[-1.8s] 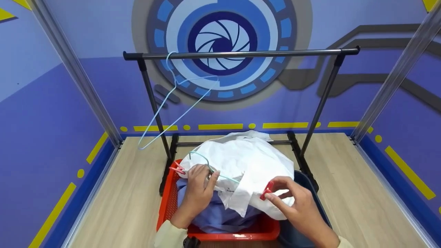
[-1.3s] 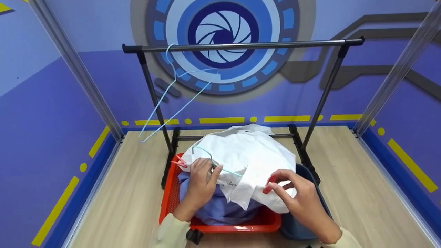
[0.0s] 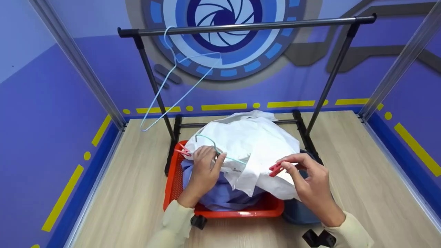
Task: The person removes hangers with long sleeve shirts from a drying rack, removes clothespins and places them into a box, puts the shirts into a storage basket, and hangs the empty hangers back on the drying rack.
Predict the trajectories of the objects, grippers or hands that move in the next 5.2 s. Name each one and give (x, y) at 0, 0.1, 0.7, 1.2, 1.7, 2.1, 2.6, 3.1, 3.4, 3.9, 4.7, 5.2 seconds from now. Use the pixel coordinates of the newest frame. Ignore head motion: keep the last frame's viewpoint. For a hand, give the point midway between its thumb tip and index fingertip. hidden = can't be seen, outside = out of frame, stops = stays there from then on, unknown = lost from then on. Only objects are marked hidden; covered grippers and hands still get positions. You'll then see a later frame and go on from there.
mint green wire hanger: (228, 158) (228, 158) (223, 157) (219, 155) (215, 154) stops
red clothespin: (277, 169) (278, 169) (284, 162) (290, 159) (297, 159) (301, 160) (306, 164) (305, 173) hidden hidden hidden hidden
red clothespin: (183, 150) (184, 150) (182, 152) (180, 150) (177, 148) (176, 148) (176, 147) (175, 147) (175, 146) (175, 147) (175, 146) (172, 149)
left hand: (226, 159) (226, 160) (221, 158) (217, 157) (213, 156) stops
right hand: (284, 166) (285, 165) (291, 162) (296, 161) (302, 161) (306, 160) (309, 163) (303, 174) (301, 182) (296, 197) (294, 183) (283, 180)

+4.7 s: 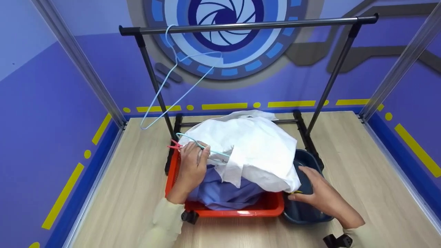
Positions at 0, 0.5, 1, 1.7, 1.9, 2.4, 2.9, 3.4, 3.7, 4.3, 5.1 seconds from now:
mint green wire hanger: (214, 152) (215, 151) (223, 152) (235, 153) (242, 152) (254, 152) (261, 153) (264, 153) (268, 153) (276, 152) (277, 156)
red clothespin: (176, 145) (172, 148) (170, 147) (172, 149) (175, 149) (181, 149) (185, 144) (187, 141) (189, 140) (194, 138) (191, 148)
left hand: (212, 153) (214, 153) (222, 153) (235, 152) (241, 153) (252, 155) (258, 155) (256, 152) (234, 148) (197, 141) (204, 150)
right hand: (294, 183) (283, 180) (278, 177) (275, 170) (274, 168) (269, 166) (269, 165) (275, 163) (278, 163) (286, 163) (289, 163)

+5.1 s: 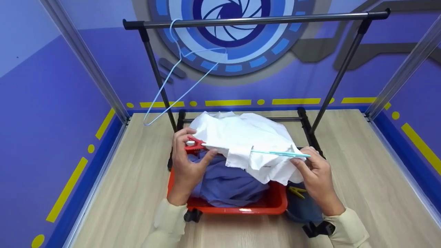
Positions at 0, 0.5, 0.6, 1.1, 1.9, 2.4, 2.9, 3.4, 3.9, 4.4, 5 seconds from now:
mint green wire hanger: (281, 154) (284, 151) (284, 151) (282, 148) (282, 141) (283, 137) (285, 139) (286, 142) (285, 143) (284, 143) (283, 139)
red clothespin: (195, 144) (200, 139) (201, 139) (203, 140) (211, 141) (212, 141) (216, 141) (219, 141) (219, 143) (224, 140) (228, 137)
left hand: (208, 146) (211, 148) (212, 148) (213, 147) (221, 150) (220, 150) (221, 150) (223, 150) stops
right hand: (293, 161) (293, 160) (292, 160) (288, 158) (289, 150) (267, 147) (245, 142) (226, 139) (222, 140) (228, 137) (235, 135)

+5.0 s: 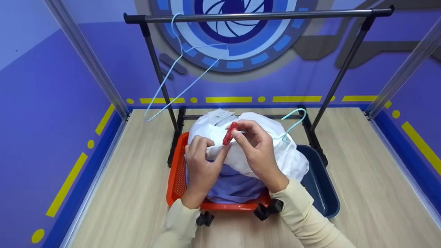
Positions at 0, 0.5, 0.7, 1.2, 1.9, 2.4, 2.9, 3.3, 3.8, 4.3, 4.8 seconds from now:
white long sleeve shirt: (244, 145) (243, 145) (243, 145) (240, 142) (240, 138) (240, 137) (240, 137) (240, 136) (238, 139) stops
mint green wire hanger: (284, 136) (275, 130) (271, 124) (263, 126) (255, 116) (251, 111) (252, 111) (253, 112) (265, 120) (276, 135) (281, 141)
red clothespin: (229, 134) (246, 134) (253, 136) (277, 141) (300, 154) (297, 173) (292, 195) stops
left hand: (224, 149) (220, 152) (218, 153) (214, 154) (209, 153) (208, 152) (209, 153) (209, 153) (214, 159) (223, 165) (226, 165)
right hand: (236, 131) (249, 131) (255, 133) (279, 138) (302, 147) (296, 170) (293, 192) (292, 178) (297, 147) (299, 121) (297, 141)

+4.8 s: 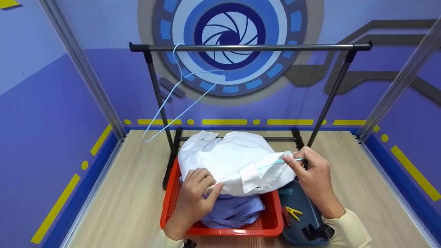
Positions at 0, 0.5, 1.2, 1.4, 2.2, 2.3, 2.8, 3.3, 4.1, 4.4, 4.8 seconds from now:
mint green wire hanger: (276, 163) (273, 168) (267, 180) (266, 185) (273, 184) (274, 183) (275, 182) (278, 181) stops
left hand: (222, 187) (239, 182) (259, 188) (255, 191) (244, 193) (242, 193) (236, 193) (231, 190) (224, 187) stops
right hand: (291, 164) (288, 170) (279, 180) (279, 182) (295, 176) (296, 175) (304, 173) (313, 170) (319, 167) stops

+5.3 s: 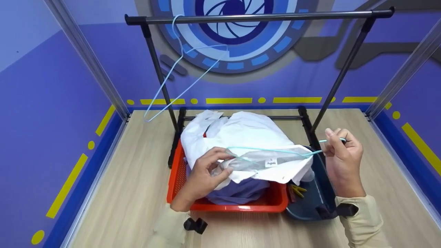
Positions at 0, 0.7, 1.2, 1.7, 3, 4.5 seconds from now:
white long sleeve shirt: (243, 145) (243, 150) (243, 152) stops
mint green wire hanger: (284, 154) (284, 152) (284, 144) (292, 132) (315, 119) (281, 135)
left hand: (236, 165) (242, 168) (241, 168) (241, 169) (241, 174) (259, 176)
right hand: (331, 142) (336, 141) (348, 136) (369, 127) (386, 130) (347, 134)

